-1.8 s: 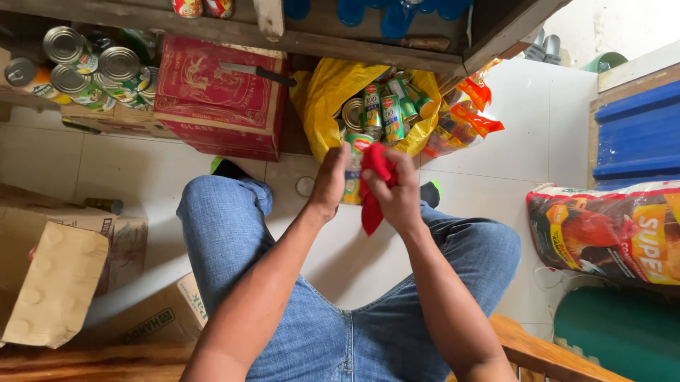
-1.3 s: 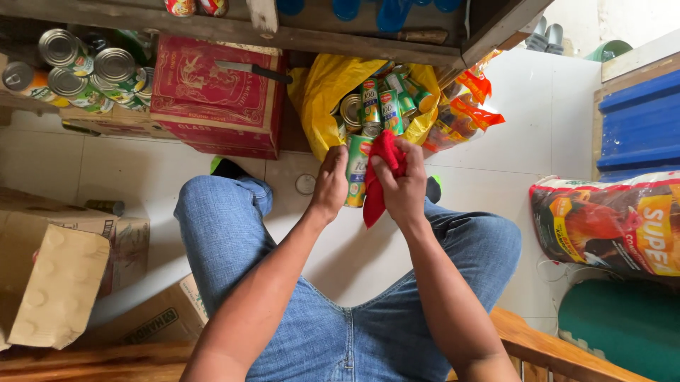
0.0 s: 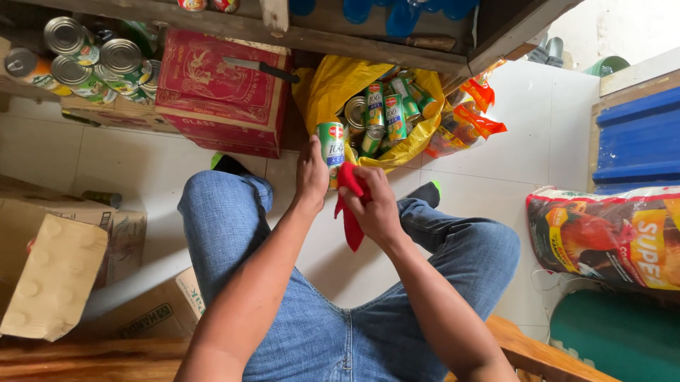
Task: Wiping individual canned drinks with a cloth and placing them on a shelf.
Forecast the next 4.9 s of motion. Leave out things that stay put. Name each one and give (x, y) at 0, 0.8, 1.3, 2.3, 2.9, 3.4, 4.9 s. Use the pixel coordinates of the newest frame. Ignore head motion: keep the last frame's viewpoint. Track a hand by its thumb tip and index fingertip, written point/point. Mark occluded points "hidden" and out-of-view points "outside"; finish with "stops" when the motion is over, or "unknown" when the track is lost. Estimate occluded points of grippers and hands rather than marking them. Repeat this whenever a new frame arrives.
green Del Monte juice can: (333, 155) (352, 174) (355, 172) stops
red cloth: (351, 202) (360, 191) (363, 190) (360, 200) (371, 182) (368, 188) (361, 189)
left hand: (319, 136)/(327, 142) (336, 147)/(343, 156) (343, 149)/(349, 158) (342, 144)/(347, 152) (350, 147)/(357, 157) (349, 144)/(358, 154) (345, 145)/(351, 156)
right hand: (340, 189)/(353, 170) (353, 173)/(366, 157) (355, 175)/(363, 160) (350, 187)/(358, 164) (366, 167)/(375, 149) (364, 169)/(375, 152) (355, 177)/(370, 158)

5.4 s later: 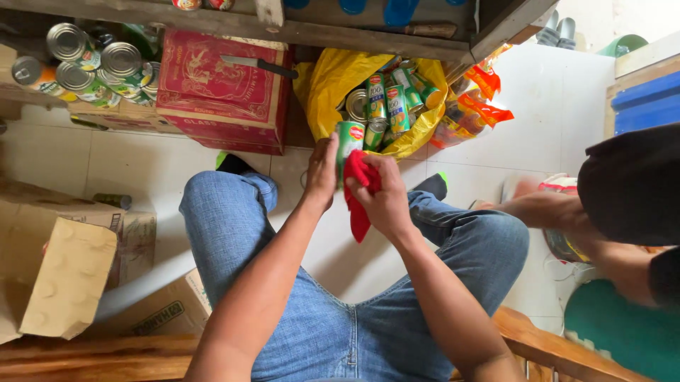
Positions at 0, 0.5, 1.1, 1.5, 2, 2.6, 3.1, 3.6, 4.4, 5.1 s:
green Del Monte juice can: (347, 154) (352, 157) (342, 149) (354, 161) (359, 171) (352, 168) (355, 170) (357, 174) (341, 159) (342, 163)
red cloth: (359, 193) (357, 198) (357, 203) (377, 192) (383, 179) (377, 186) (378, 179) (382, 174) (366, 207) (366, 209)
left hand: (339, 134)/(348, 143) (338, 132)/(348, 144) (333, 124)/(347, 137) (338, 137)/(354, 143) (352, 143)/(363, 156) (345, 135)/(355, 149) (356, 138)/(356, 144) (359, 143)/(359, 153) (334, 131)/(339, 144) (340, 131)/(344, 148)
right hand: (348, 180)/(366, 156) (346, 186)/(355, 164) (345, 187)/(356, 166) (371, 170)/(377, 158) (379, 157)/(386, 152) (366, 166)/(371, 159) (375, 157)/(381, 153) (381, 151)/(384, 144) (350, 196)/(350, 181) (358, 197)/(349, 179)

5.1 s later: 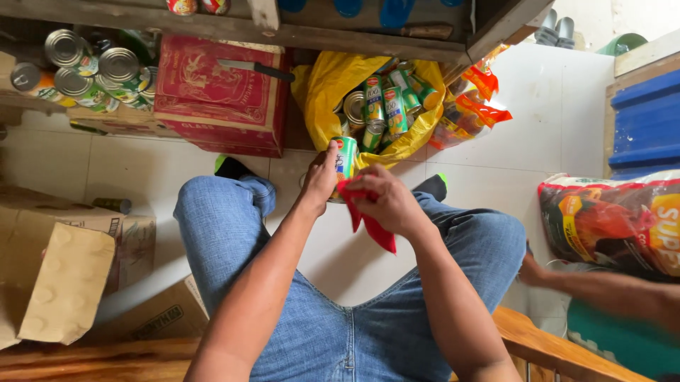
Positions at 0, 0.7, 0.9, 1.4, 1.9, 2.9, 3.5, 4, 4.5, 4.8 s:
green Del Monte juice can: (342, 168) (349, 174) (348, 170) (346, 175) (352, 181) (354, 175) (355, 174) (354, 176) (349, 172) (355, 172)
red cloth: (367, 213) (376, 176) (369, 180) (369, 184) (377, 185) (381, 190) (378, 185) (379, 185) (371, 201) (377, 182)
left hand: (339, 136)/(344, 153) (344, 141)/(352, 153) (338, 137)/(350, 150) (343, 140)/(352, 154) (352, 150)/(358, 167) (349, 141)/(357, 156) (351, 141)/(359, 158) (355, 144)/(360, 159) (349, 142)/(348, 152) (358, 143)/(349, 150)
right hand: (358, 201)/(349, 184) (374, 173)/(378, 141) (365, 176)/(367, 160) (359, 169)/(363, 159) (368, 170)/(371, 160) (373, 171)/(380, 149) (372, 167)/(378, 152) (374, 167)/(379, 153) (364, 181)/(363, 168) (373, 157)/(377, 149)

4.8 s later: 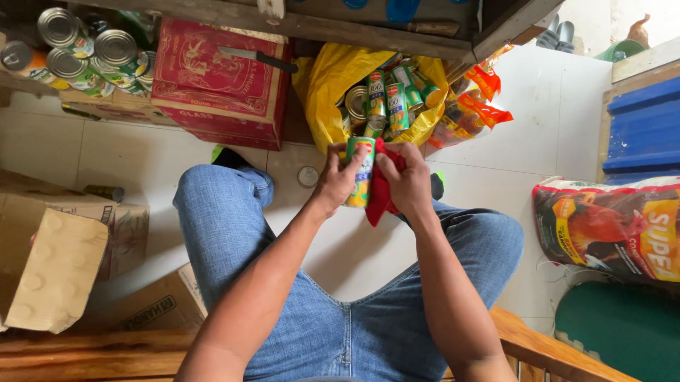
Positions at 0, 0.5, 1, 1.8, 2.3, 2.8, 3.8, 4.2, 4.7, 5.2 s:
green Del Monte juice can: (359, 172) (362, 178) (367, 183) (350, 171) (347, 167) (335, 158) (351, 166) (363, 180) (360, 183) (364, 186)
red cloth: (380, 183) (384, 189) (388, 192) (373, 218) (371, 223) (366, 220) (372, 222) (381, 186) (377, 186) (387, 178)
left hand: (364, 142)/(354, 149) (356, 141)/(355, 148) (366, 148)/(364, 156) (341, 139)/(346, 148) (337, 133)/(345, 145) (328, 126)/(336, 137) (356, 147)/(343, 148) (366, 155)/(351, 158) (367, 155)/(345, 158) (370, 160)/(363, 167)
right hand: (378, 158)/(382, 150) (385, 154)/(388, 153) (390, 155)/(392, 155) (364, 185)/(367, 179) (355, 198)/(358, 187) (351, 194)/(357, 184) (357, 194)/(357, 188) (378, 161)/(382, 157) (376, 156)/(378, 151) (384, 150)/(387, 146)

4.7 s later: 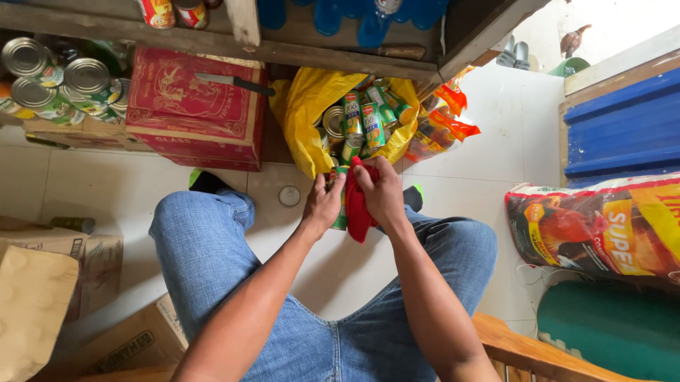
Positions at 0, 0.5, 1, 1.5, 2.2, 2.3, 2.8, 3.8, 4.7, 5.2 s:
green Del Monte juice can: (341, 197) (345, 200) (342, 194) (340, 189) (340, 186) (333, 180) (339, 186) (342, 192) (330, 181) (333, 182)
red cloth: (357, 199) (366, 191) (363, 189) (360, 193) (361, 187) (355, 205) (361, 201) (365, 200) (363, 234) (357, 207)
left hand: (345, 170)/(325, 174) (348, 175)/(343, 182) (353, 164)/(343, 167) (343, 159)/(347, 167) (332, 159)/(340, 167) (322, 154)/(330, 162) (333, 156)/(342, 166) (338, 162)/(349, 170) (318, 157)/(328, 164) (319, 155)/(330, 167)
right hand: (354, 170)/(356, 166) (361, 164)/(364, 160) (360, 164)/(365, 159) (359, 169)/(362, 162) (360, 172)/(365, 159) (349, 190)/(352, 177) (355, 186)/(357, 175) (362, 181)/(364, 170) (348, 218)/(345, 207) (350, 188)/(355, 177)

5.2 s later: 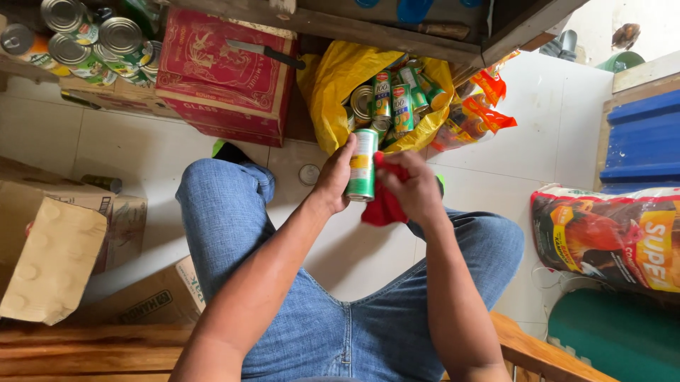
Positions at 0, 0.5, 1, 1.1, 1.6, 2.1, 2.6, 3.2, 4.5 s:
green Del Monte juice can: (362, 164) (364, 176) (362, 175) (356, 170) (360, 175) (365, 174) (358, 172) (362, 180) (358, 166)
red cloth: (385, 193) (387, 193) (389, 187) (380, 209) (387, 181) (396, 173) (379, 189) (387, 185) (375, 199)
left hand: (352, 134)/(361, 148) (365, 144)/(367, 167) (364, 143)/(368, 164) (356, 139)/(360, 160) (367, 143)/(368, 163) (364, 143)/(365, 159) (355, 141)/(361, 158) (361, 149)/(367, 166) (360, 130)/(361, 152)
right hand: (381, 172)/(387, 161) (379, 179)/(382, 167) (382, 170)/(385, 160) (370, 194)/(370, 180) (381, 163)/(388, 154) (394, 146)/(402, 139) (371, 167)/(374, 154) (380, 165)/(385, 155) (366, 181)/(371, 171)

